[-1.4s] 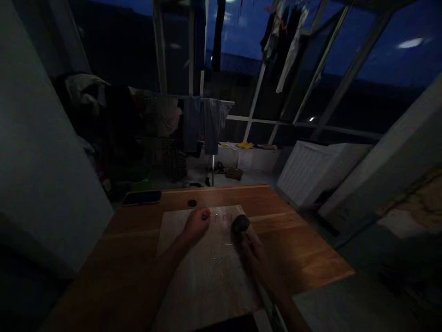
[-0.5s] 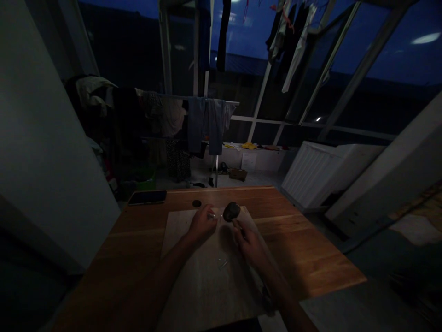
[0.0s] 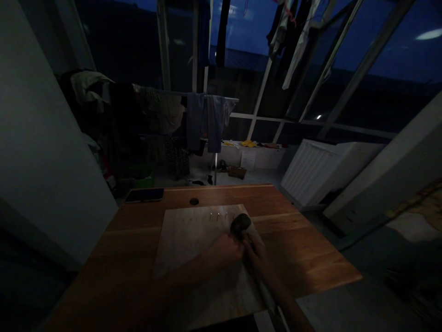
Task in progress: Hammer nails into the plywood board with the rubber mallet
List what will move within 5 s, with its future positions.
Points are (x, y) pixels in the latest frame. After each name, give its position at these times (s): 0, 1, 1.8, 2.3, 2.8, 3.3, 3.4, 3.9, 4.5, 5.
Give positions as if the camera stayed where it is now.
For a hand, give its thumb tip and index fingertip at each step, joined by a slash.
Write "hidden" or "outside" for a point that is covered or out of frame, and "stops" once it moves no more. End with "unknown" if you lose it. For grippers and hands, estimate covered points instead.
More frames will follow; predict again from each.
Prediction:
rubber mallet: (249, 248) (243, 244) (223, 231) (233, 243) (233, 243) (233, 243) (230, 242) (211, 232) (239, 249) (239, 249)
left hand: (238, 250)/(238, 249) (202, 218)/(206, 216) (201, 218)/(205, 212) (218, 259)/(217, 263) (196, 222)/(203, 220) (196, 219)/(199, 218) (195, 219)/(199, 216) (194, 220)/(200, 207) (218, 263)/(225, 264) (216, 257)/(219, 259)
right hand: (243, 239)/(238, 234) (235, 235)/(232, 230) (216, 225)/(213, 220) (227, 235)/(224, 229) (227, 234)/(225, 228) (226, 234)/(224, 228) (223, 232)/(220, 227) (204, 224)/(200, 218) (232, 242)/(228, 235) (232, 241)/(228, 235)

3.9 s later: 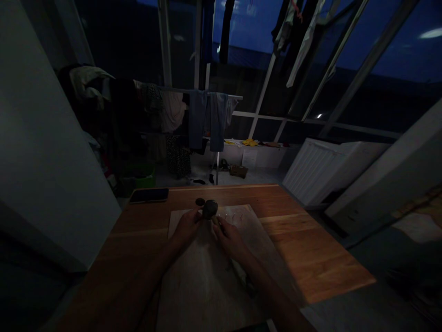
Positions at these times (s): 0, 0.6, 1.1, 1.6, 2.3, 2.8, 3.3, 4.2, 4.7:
rubber mallet: (220, 233) (250, 251) (249, 251) (249, 250) (226, 238) (212, 231) (223, 237) (244, 248) (245, 248)
left hand: (201, 221)/(206, 207) (228, 266)/(236, 267) (226, 260)/(229, 261) (196, 217)/(198, 217) (197, 220)/(199, 220) (195, 221)/(200, 220) (197, 220)/(198, 212) (195, 221)/(199, 218) (189, 221)/(191, 219)
right hand: (213, 226)/(208, 219) (243, 244)/(237, 237) (243, 243)/(237, 236) (243, 243)/(239, 236) (219, 231)/(214, 224) (205, 226)/(201, 222) unknown

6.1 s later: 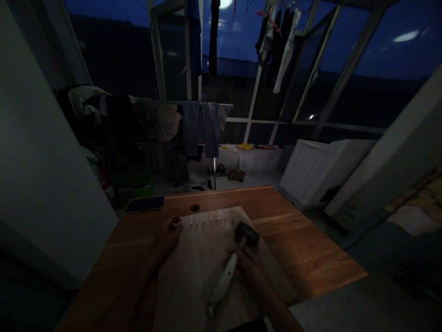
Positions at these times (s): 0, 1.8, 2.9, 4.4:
rubber mallet: (236, 255) (247, 260) stops
left hand: (180, 224)/(179, 219) (179, 249)/(179, 247) (198, 212)/(196, 217) (199, 223)/(203, 224)
right hand: (239, 247)/(233, 249) (287, 269)/(278, 266) (230, 198)/(228, 207) (214, 222)/(209, 227)

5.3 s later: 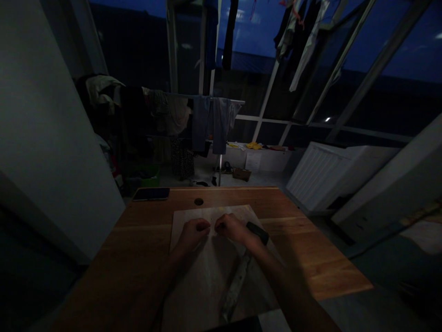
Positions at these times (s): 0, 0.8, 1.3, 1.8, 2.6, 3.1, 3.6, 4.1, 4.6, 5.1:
rubber mallet: (247, 258) (247, 258) (247, 258) (247, 258) (247, 258) (247, 258) (247, 258) (247, 258) (242, 266) (263, 265)
plywood board: (217, 258) (217, 258) (217, 258) (219, 259) (159, 253) (156, 253) (197, 259) (212, 257) stops
left hand: (208, 230)/(211, 228) (210, 231)/(212, 232) (198, 238)/(201, 237) (193, 276)/(196, 261) (123, 262)/(124, 249) unknown
right hand: (221, 231)/(213, 234) (220, 234)/(212, 237) (233, 231)/(227, 229) (279, 279)/(274, 264) (213, 282)/(206, 262) (209, 278)/(204, 260) (258, 278)/(253, 270) (251, 271)/(246, 256) (243, 261)/(238, 257) (262, 262)/(263, 252)

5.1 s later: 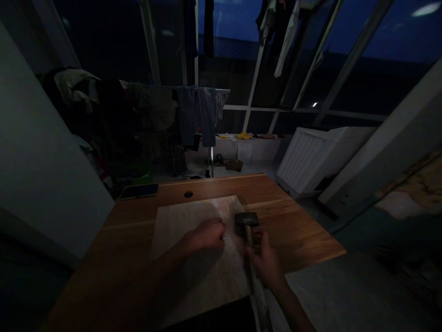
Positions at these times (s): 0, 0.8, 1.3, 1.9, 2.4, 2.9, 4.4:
rubber mallet: (251, 246) (247, 236) (248, 234) (247, 233) (247, 233) (247, 228) (237, 204)
small metal nail: hidden (226, 222) (226, 203) (227, 204) (225, 204) (226, 204) (225, 198)
left hand: (221, 243)/(222, 240) (218, 231)/(226, 229) (225, 205)/(228, 204) (225, 207)/(228, 209) (224, 207)/(226, 210) (225, 207)/(229, 207) (224, 199)/(228, 201)
right hand: (248, 243)/(250, 234) (246, 237)/(238, 229) (245, 237)/(241, 228) (245, 236)/(241, 228) (244, 236)/(242, 228) (240, 222)/(240, 222) (231, 192)/(229, 198)

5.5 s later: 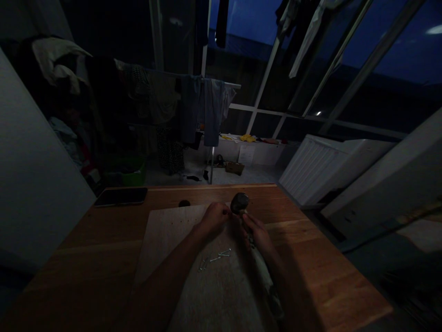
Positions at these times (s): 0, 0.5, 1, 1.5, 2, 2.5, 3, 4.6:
rubber mallet: (249, 231) (251, 231) (253, 230) (251, 230) (249, 230) (242, 231) (237, 232) (244, 230)
left hand: (227, 215)/(232, 217) (227, 231)/(226, 230) (226, 257)/(227, 250) (221, 213)/(221, 211) (221, 215)/(225, 214) (223, 215)/(226, 209) (224, 216)/(227, 208) (209, 217)/(210, 222)

